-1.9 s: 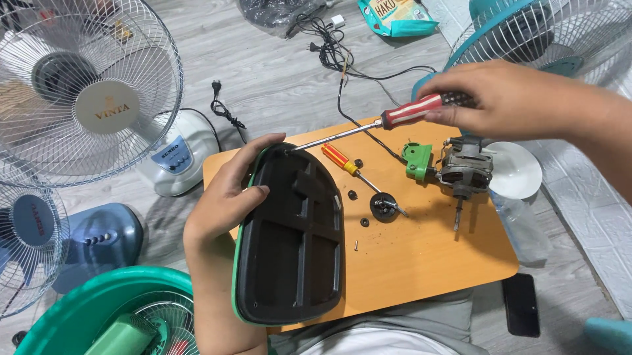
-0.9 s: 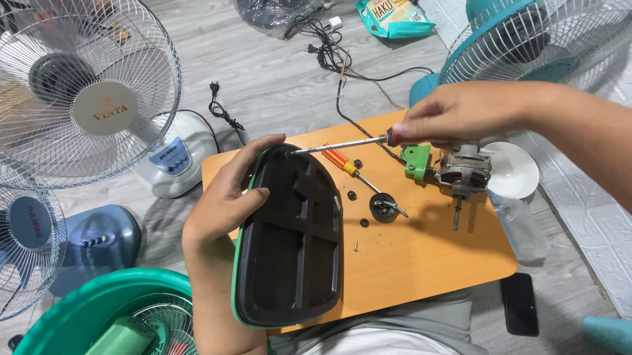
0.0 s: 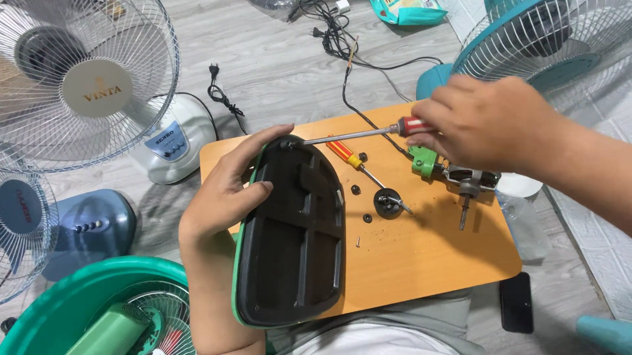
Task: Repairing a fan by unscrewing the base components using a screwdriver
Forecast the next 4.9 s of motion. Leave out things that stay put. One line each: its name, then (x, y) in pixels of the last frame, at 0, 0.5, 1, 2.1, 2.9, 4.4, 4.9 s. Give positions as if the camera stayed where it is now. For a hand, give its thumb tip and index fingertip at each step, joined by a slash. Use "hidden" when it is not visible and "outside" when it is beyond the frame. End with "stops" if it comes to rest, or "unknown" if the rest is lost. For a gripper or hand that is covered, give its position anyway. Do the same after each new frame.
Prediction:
red and white flag-patterned screwdriver: (397, 128) (391, 150) (395, 123) (408, 122) (408, 328) (403, 113) (391, 113)
left hand: (259, 193)/(287, 133) (258, 197)/(288, 135) (258, 195)/(287, 131) (275, 166)/(285, 138) (314, 331)/(310, 300) (260, 181)/(277, 155) (258, 177)/(278, 147)
right hand: (413, 133)/(428, 108) (400, 150)/(397, 159) (396, 104)/(373, 104) (418, 151)/(417, 113) (436, 348)/(393, 317) (480, 73)/(490, 58) (473, 75)/(483, 61)

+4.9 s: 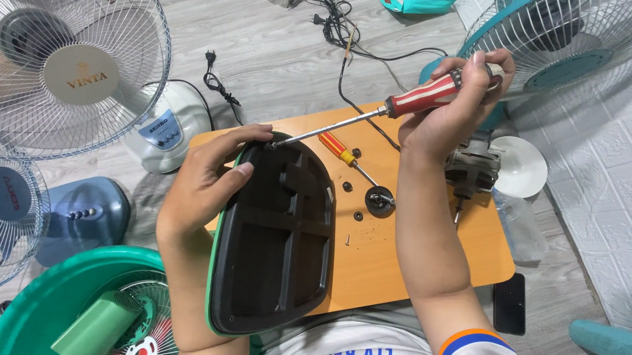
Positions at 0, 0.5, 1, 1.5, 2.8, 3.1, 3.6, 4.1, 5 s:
red and white flag-patterned screwdriver: (388, 107) (387, 107) (385, 119) (387, 130) (383, 133) (383, 119) (380, 150) (386, 120) (383, 122)
left hand: (244, 173)/(266, 141) (241, 179)/(266, 140) (239, 176)/(266, 139) (241, 178)/(266, 142) (237, 183)/(263, 142) stops
right hand: (476, 68)/(487, 53) (482, 69)/(489, 48) (465, 134)/(502, 116) (490, 93)/(489, 94) (462, 150)/(502, 124) (461, 110)/(484, 73) (459, 186)/(518, 164) (492, 92)/(492, 72) (466, 102)/(501, 78)

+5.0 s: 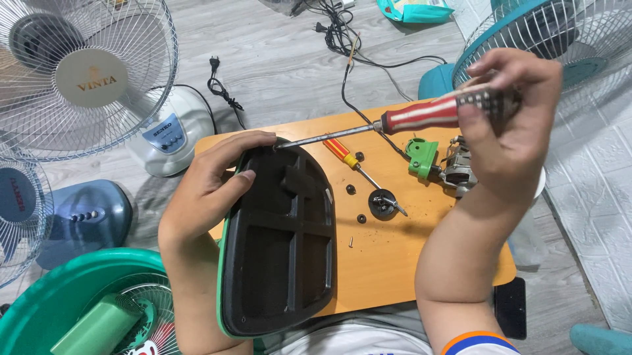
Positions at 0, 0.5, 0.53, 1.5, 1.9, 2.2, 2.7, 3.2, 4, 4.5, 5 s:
red and white flag-patterned screwdriver: (386, 123) (387, 129) (386, 131) (385, 135) (389, 130) (388, 123) (398, 120) (439, 160) (299, 153) (307, 157) (377, 174)
small black rubber foot with screw: (274, 148) (273, 148) (272, 148) (270, 144) (271, 147) (272, 147) (273, 147) (275, 149) (275, 152) (304, 164) (341, 179)
left hand: (244, 181)/(272, 143) (243, 180)/(270, 142) (243, 180)/(269, 142) (243, 178)/(266, 139) (242, 180)/(268, 139) (243, 178)/(267, 141) (243, 177)/(268, 143) (246, 179)/(268, 137) (247, 183)/(258, 122) (252, 184)/(265, 123) (253, 181)/(266, 124)
right hand: (466, 104)/(500, 81) (451, 118)/(484, 80) (449, 129)/(489, 90) (454, 139)/(488, 114) (437, 128)/(487, 93) (448, 106)/(489, 87) (462, 101)/(505, 86) (420, 112)/(441, 103) (274, 163)/(275, 145) (289, 168)/(287, 152) (340, 199)/(352, 179)

